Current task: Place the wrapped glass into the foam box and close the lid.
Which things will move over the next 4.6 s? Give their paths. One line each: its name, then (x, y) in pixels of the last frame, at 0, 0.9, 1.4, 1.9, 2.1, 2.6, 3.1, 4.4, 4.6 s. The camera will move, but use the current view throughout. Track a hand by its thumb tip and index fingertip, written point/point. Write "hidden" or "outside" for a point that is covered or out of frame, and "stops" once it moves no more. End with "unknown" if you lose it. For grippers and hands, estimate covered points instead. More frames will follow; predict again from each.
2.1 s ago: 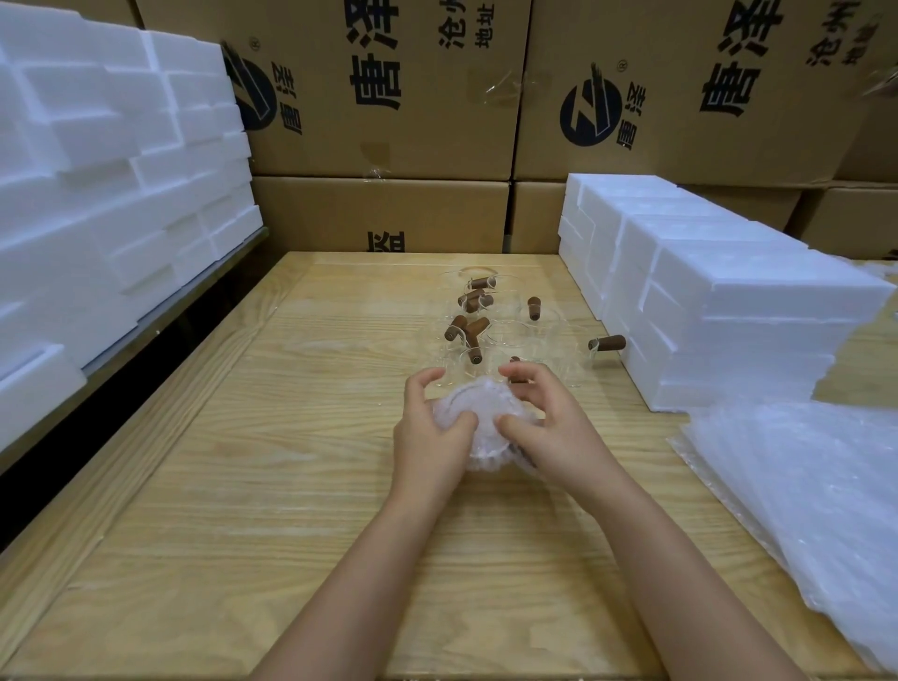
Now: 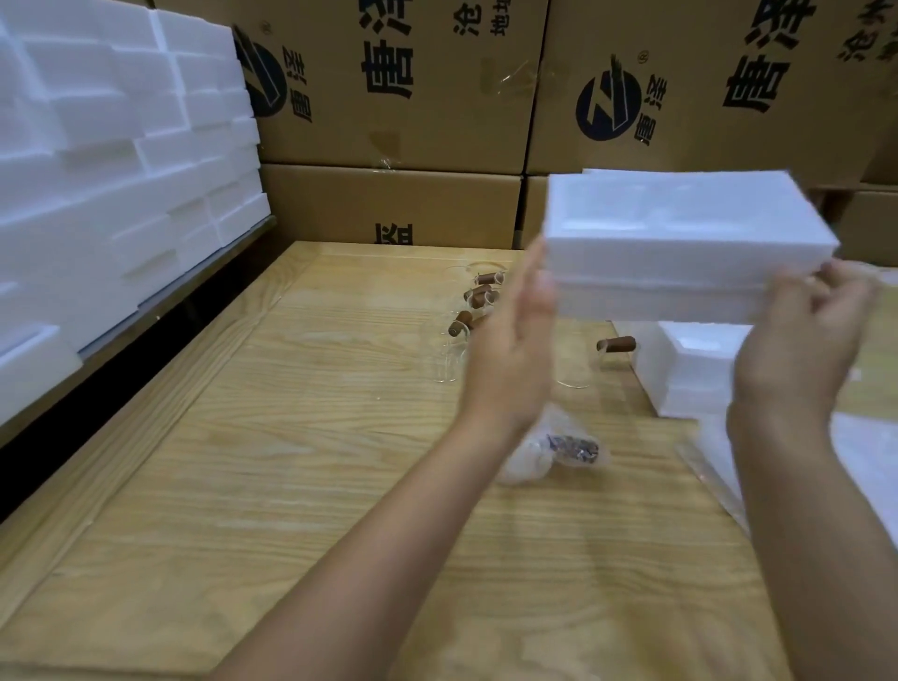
glass cup wrapped in bubble wrap: (540, 447) (540, 447) (540, 447) (540, 447) (540, 447) (525, 405) (536, 368) (442, 433) (442, 433)
white foam box base: (685, 225) (305, 346) (322, 453) (469, 513) (473, 504) (472, 490) stops
white foam box lid: (666, 299) (313, 403) (296, 387) stops
left hand: (549, 267)/(551, 225) (211, 356)/(216, 348) (227, 345)/(224, 405) (398, 469)/(368, 469) (397, 456)/(381, 450) (494, 391)/(497, 383) (499, 346)/(502, 329) (415, 438)/(424, 402) (417, 440)/(424, 401)
right hand: (798, 263)/(805, 252) (373, 391)/(396, 355) (484, 415)/(510, 467) (582, 489)/(620, 520) (580, 477)/(621, 515) (581, 401)/(565, 407) (595, 351)/(586, 353) (490, 417)/(486, 424) (485, 418)/(479, 425)

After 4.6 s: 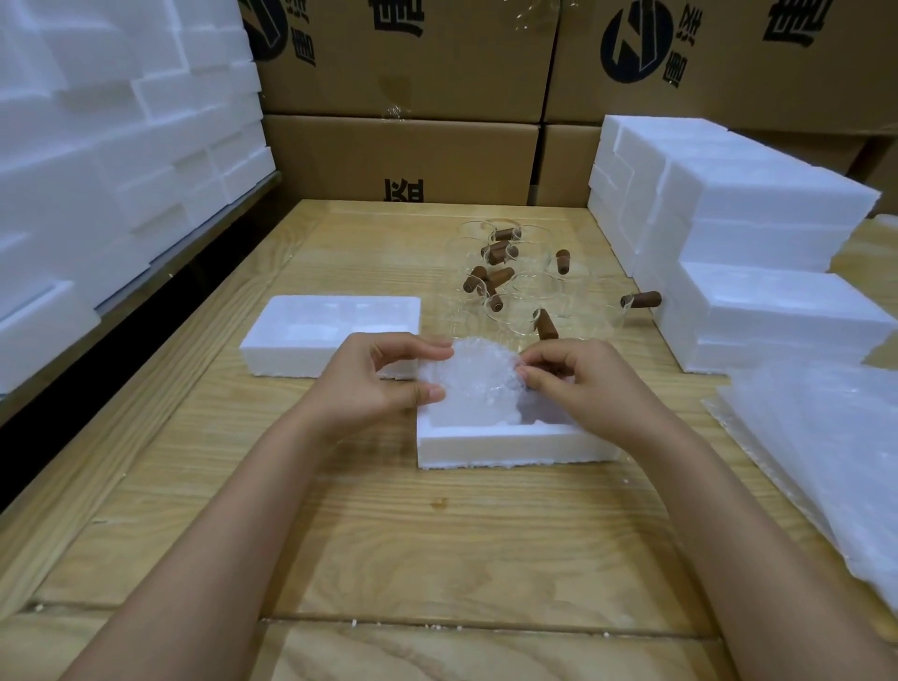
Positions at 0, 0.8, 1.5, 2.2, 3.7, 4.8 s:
white foam box base: (516, 425) (516, 425) (516, 425) (516, 425) (530, 440) (523, 404)
white foam box lid: (331, 331) (346, 324) (476, 229) (549, 285) (531, 372) (525, 342)
left hand: (443, 393)/(451, 353) (313, 359)/(288, 309) (397, 299)/(393, 279) (446, 323)/(432, 237) (441, 463)/(436, 319) (419, 378)/(428, 313)
right hand: (512, 371)/(507, 377) (634, 339)/(614, 323) (603, 305)/(660, 229) (634, 284)/(654, 233) (600, 332)/(584, 323) (619, 305)/(573, 316)

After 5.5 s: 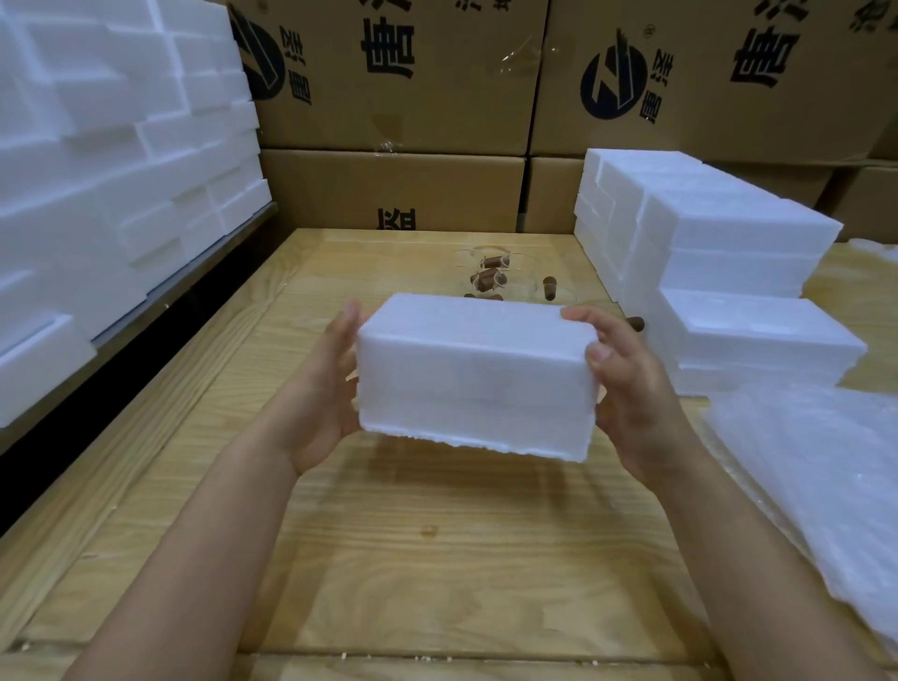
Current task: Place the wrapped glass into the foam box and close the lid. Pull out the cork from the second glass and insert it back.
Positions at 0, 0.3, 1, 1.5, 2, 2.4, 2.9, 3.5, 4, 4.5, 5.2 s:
white foam box base: (473, 420) (402, 389) (339, 366) (346, 304) (350, 263) (353, 240) stops
white foam box lid: (476, 347) (410, 327) (337, 318) (343, 271) (348, 234) (351, 210) stops
glass cup with wooden handle: (495, 357) (495, 357) (495, 357) (495, 357) (495, 357) (495, 357) (495, 357) (481, 375) (475, 380) (494, 382) (510, 407)
left hand: (370, 313)/(406, 318) (327, 307)/(335, 312) (330, 346)/(278, 298) unknown
right hand: (586, 354)/(557, 320) (507, 366)/(525, 287) (476, 406)/(469, 358) unknown

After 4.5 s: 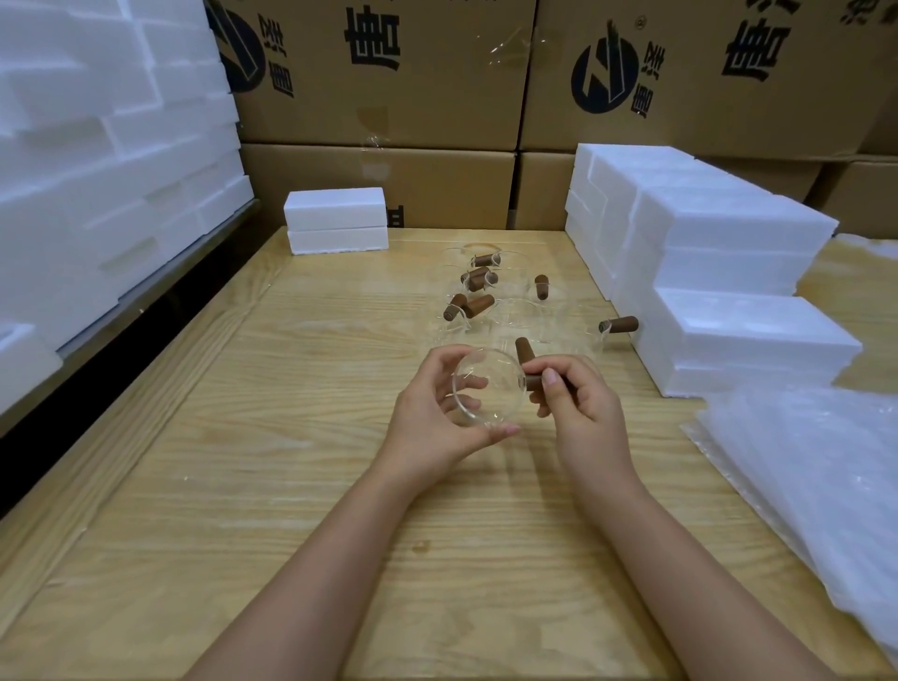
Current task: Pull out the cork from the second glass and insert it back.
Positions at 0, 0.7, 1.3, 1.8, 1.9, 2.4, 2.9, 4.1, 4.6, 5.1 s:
glass cup with wooden handle: (487, 388) (504, 414) (494, 396) (509, 412) (507, 413) (487, 384) (494, 370) (512, 396) (488, 374) (488, 377)
left hand: (521, 435)/(483, 357) (520, 437)/(515, 363) (521, 444)/(500, 360) (528, 456)/(519, 370) (527, 454)/(521, 370) (520, 434)/(492, 357) (508, 437)/(473, 318) (519, 416)/(508, 350) (515, 411)/(488, 336) (516, 417)/(487, 335)
right hand: (540, 371)/(523, 371) (473, 392)/(523, 384) (506, 423)/(508, 380) (522, 367)/(527, 396) (513, 369)/(522, 391) (524, 381)/(520, 367) (556, 354)/(543, 363) (519, 354)/(538, 358) (475, 412)/(515, 364) (513, 380)/(514, 370)

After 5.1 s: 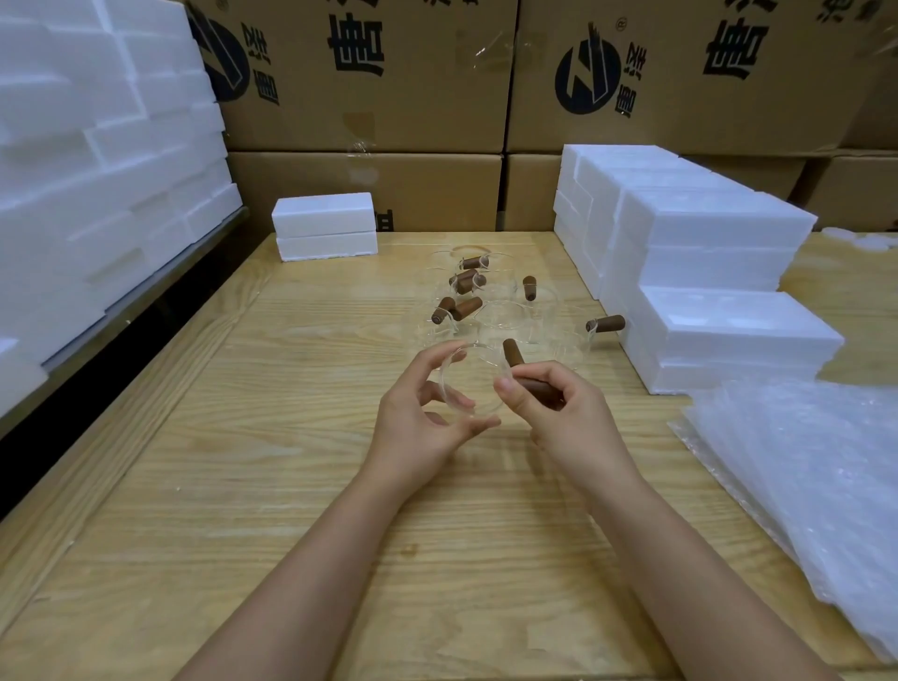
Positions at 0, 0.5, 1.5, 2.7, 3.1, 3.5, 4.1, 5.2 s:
glass cup with wooden handle: (474, 379) (500, 391) (465, 375) (471, 350) (504, 355) (503, 357) (513, 344) (495, 356)
left hand: (502, 418)/(471, 338) (507, 422)/(491, 348) (507, 411)/(465, 335) (499, 385)/(453, 331) (477, 378)/(470, 341) (463, 364)/(476, 361) (483, 374)/(503, 359) (466, 371)/(464, 341)
right hand: (496, 382)/(498, 371) (488, 374)/(511, 373) (483, 392)/(500, 359) (474, 376)/(498, 339) (495, 378)/(525, 350) (488, 373)/(541, 340) (528, 358)/(531, 344) (514, 360)/(507, 347)

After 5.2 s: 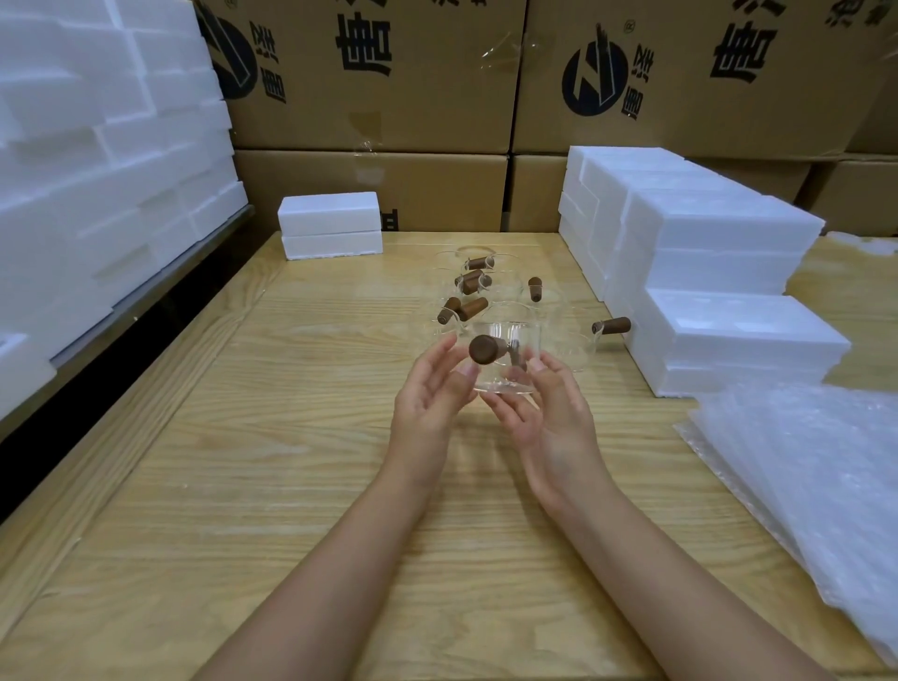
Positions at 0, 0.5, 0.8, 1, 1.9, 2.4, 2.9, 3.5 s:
glass cup with wooden handle: (504, 357) (476, 357) (493, 368) (503, 365) (498, 389) (479, 375) (486, 373) (479, 376)
left hand: (475, 371)/(472, 341) (498, 377)/(463, 344) (530, 407)/(467, 347) (522, 400)/(462, 332) (513, 421)/(490, 346) (512, 421)/(469, 346) (514, 413)/(477, 349) (501, 379)/(480, 396)
right hand: (523, 361)/(515, 348) (504, 377)/(516, 331) (524, 355)/(530, 346) (542, 351)/(526, 351) (544, 366)/(542, 371) (550, 351)/(537, 359) (558, 348)/(534, 366) (517, 375)/(521, 358)

